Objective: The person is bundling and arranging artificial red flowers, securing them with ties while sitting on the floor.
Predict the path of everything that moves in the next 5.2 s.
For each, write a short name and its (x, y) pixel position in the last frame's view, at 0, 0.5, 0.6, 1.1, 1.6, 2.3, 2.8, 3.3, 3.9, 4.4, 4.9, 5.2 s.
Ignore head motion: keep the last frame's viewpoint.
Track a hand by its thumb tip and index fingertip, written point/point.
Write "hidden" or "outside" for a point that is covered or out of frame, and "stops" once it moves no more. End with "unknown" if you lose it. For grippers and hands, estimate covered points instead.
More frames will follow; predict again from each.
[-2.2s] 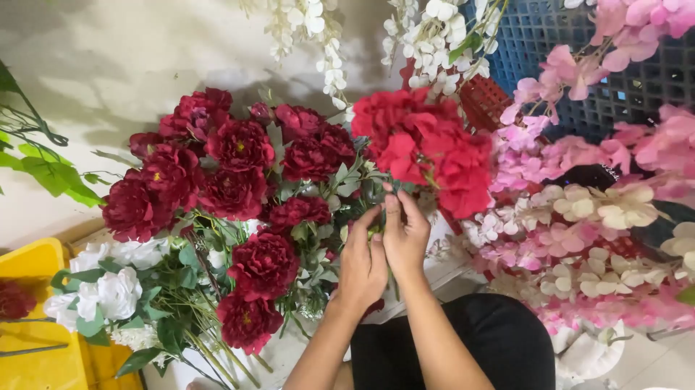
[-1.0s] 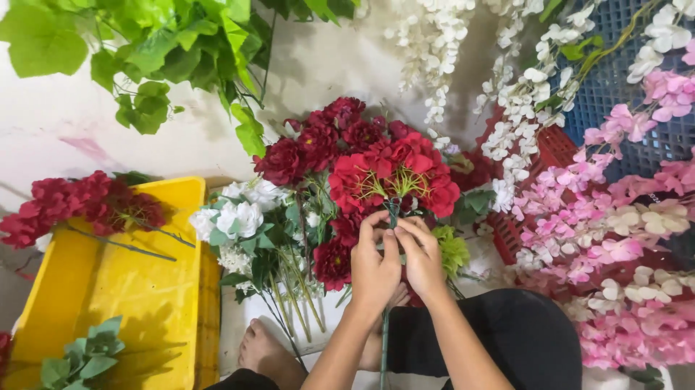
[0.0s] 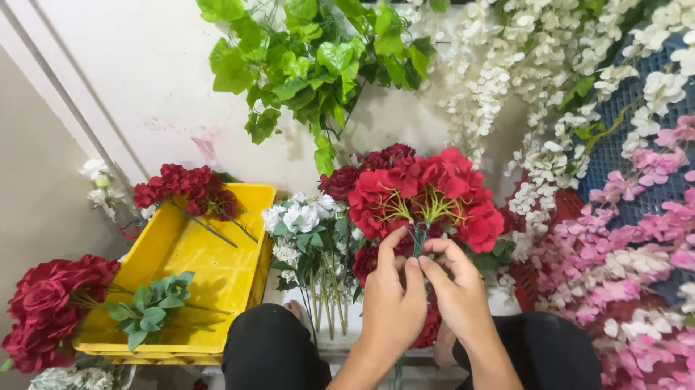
red hydrangea bunch on green stem: (421, 206) (399, 198) (397, 196) (398, 207) (400, 206) (395, 210) (375, 206) (404, 205) (398, 201) (409, 206) (393, 233) (392, 249)
left hand: (414, 267)/(405, 231) (405, 264)/(390, 223) (404, 259)/(396, 224) (406, 281)/(394, 239) (400, 259)/(394, 230) (396, 258)/(400, 237) (377, 248)/(377, 231) (401, 261)/(407, 241) (392, 264)/(415, 255) (403, 262)/(416, 253) (400, 270)/(397, 270) (390, 282)/(387, 280)
right hand: (425, 264)/(421, 249) (413, 236)/(418, 238) (405, 240)/(414, 238) (402, 246)/(412, 253) (402, 237)/(402, 249) (413, 240)/(408, 254) (426, 229)/(422, 245) (407, 241)/(411, 247) (407, 238)/(406, 240) (402, 239)/(410, 249) (425, 270)/(417, 267) (413, 298)/(410, 296)

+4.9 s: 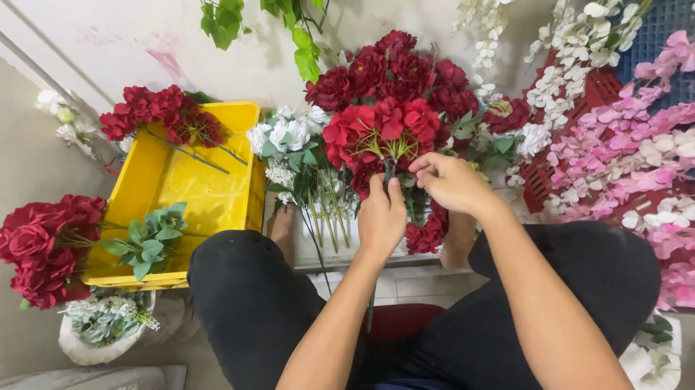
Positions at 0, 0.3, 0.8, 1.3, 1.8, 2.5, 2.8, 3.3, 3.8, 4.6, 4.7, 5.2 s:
red hydrangea bunch on green stem: (383, 139) (386, 158) (383, 174) (382, 163) (383, 91) (342, 82) (347, 85) (368, 97) (368, 101) (384, 105) (375, 105) (369, 100)
red hydrangea flower head: (424, 235) (424, 235) (413, 227) (415, 221) (413, 174) (381, 164) (380, 161) (397, 162) (393, 164) (373, 153) (364, 152) (393, 146)
left hand: (392, 182)/(391, 181) (384, 194)/(382, 192) (381, 209)/(381, 208) (384, 198)/(381, 191) (388, 161)/(387, 142) (357, 163)/(353, 143) (357, 167)/(356, 143) (378, 176)/(381, 154) (379, 179)/(384, 157) (387, 185)/(383, 167) (379, 183)/(367, 172) (377, 178)/(375, 164)
right hand: (422, 178)/(413, 176) (411, 209)/(409, 206) (400, 251)/(409, 226) (408, 202)/(421, 204) (405, 149)/(405, 120) (393, 156)/(393, 107) (395, 144)/(397, 111) (410, 132)/(409, 98) (408, 135)/(400, 107) (407, 154)/(381, 152) (399, 159)/(374, 150) (413, 137)/(414, 107)

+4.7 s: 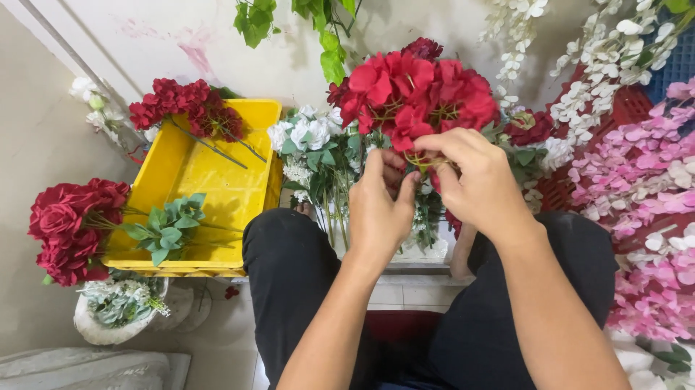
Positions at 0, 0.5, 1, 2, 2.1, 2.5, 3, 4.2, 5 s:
red hydrangea bunch on green stem: (418, 103) (413, 98) (417, 96) (429, 108) (430, 106) (435, 107) (437, 105) (399, 98) (399, 97)
red hydrangea flower head: (421, 141) (450, 138) (454, 136) (460, 140) (461, 140) (462, 143) (469, 142) (447, 139) (452, 124)
left hand: (415, 177)/(404, 166) (414, 172)/(412, 159) (416, 176)/(417, 164) (425, 183)/(424, 173) (425, 184)/(425, 174) (425, 185)/(424, 176) (431, 188)/(431, 179) (408, 164)/(402, 152) (403, 163)/(406, 157)
right hand: (438, 155)/(416, 144) (453, 135)/(459, 106) (439, 140)/(447, 114) (459, 120)/(452, 142) (458, 118)/(453, 138) (461, 115)/(459, 137) (471, 133)/(469, 128) (456, 137)/(492, 103) (413, 136)/(418, 145)

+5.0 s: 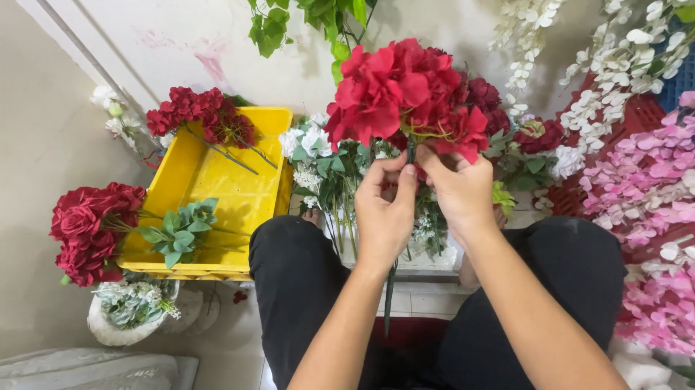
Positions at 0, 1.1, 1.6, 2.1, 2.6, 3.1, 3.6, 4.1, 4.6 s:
red hydrangea bunch on green stem: (404, 104) (392, 137) (439, 143) (434, 148) (437, 132) (403, 71) (403, 88) (382, 92) (427, 101)
red hydrangea flower head: (462, 221) (462, 221) (459, 208) (457, 202) (464, 216) (518, 151) (464, 166) (444, 172) (466, 128)
left hand: (409, 169)/(411, 162) (404, 178)/(406, 172) (442, 177)/(443, 175) (434, 180)/(437, 178) (438, 171)/(439, 166) (414, 139)/(409, 120) (419, 166)/(419, 141) (393, 163)/(382, 134) (429, 188)/(408, 152)
right hand: (418, 142)/(423, 151) (437, 170)/(438, 170) (446, 207)/(449, 202) (445, 219)/(453, 205) (455, 187)/(465, 190) (513, 142)/(575, 119) (440, 148)/(461, 110) (430, 170)/(431, 172) (458, 135)/(451, 135)

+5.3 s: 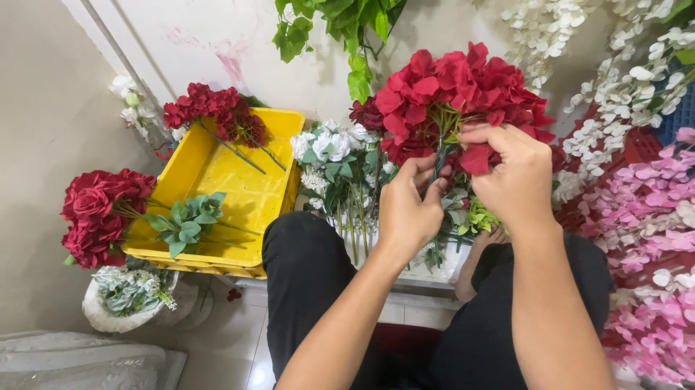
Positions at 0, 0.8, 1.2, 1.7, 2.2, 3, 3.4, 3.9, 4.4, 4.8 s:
red hydrangea bunch on green stem: (456, 106) (459, 106) (459, 108) (458, 106) (449, 108) (457, 107) (453, 108) (449, 103) (468, 119) (446, 109)
red hydrangea flower head: (486, 128) (488, 127) (482, 131) (488, 122) (476, 124) (479, 125) (475, 126) (476, 126) (450, 135) (470, 126)
left hand: (444, 184)/(439, 163) (442, 178)/(438, 160) (441, 178)/(437, 159) (441, 179)/(437, 160) (439, 178)/(435, 160) (442, 175)/(433, 152) (439, 172)/(432, 146) (437, 172)/(434, 153) (439, 189)/(441, 170) (438, 168)/(430, 153)
right hand: (468, 137)/(454, 146) (470, 130)/(464, 144) (462, 138)/(456, 148) (465, 147)/(463, 142) (449, 146)/(450, 142) (457, 142)/(453, 139) (456, 142)/(454, 140) (451, 145)/(450, 142) (438, 151)/(430, 144) (454, 148)/(463, 135)

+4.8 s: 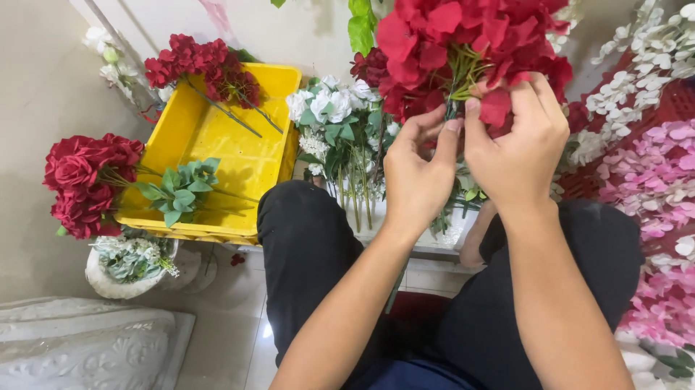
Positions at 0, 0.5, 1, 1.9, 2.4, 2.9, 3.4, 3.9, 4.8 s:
red hydrangea bunch on green stem: (469, 56) (467, 58) (460, 61) (475, 64) (478, 56) (476, 57) (474, 57) (480, 58) (434, 63)
red hydrangea flower head: (497, 78) (489, 73) (480, 72) (489, 75) (503, 72) (491, 71) (501, 72) (500, 77) hidden
left hand: (456, 130)/(446, 112) (448, 124)/(445, 118) (444, 123)/(440, 119) (450, 138)/(453, 135) (444, 126)/(446, 118) (445, 130)/(448, 121) (438, 123)/(439, 102) (441, 126)/(443, 106) (419, 123)/(414, 104)
right hand: (476, 106)/(489, 89) (474, 98)/(472, 104) (444, 106)/(462, 110) (454, 119)/(478, 104) (471, 105)/(476, 104) (462, 108)/(468, 110) (465, 101)/(468, 105) (463, 97)/(475, 98) (437, 116)/(464, 94)

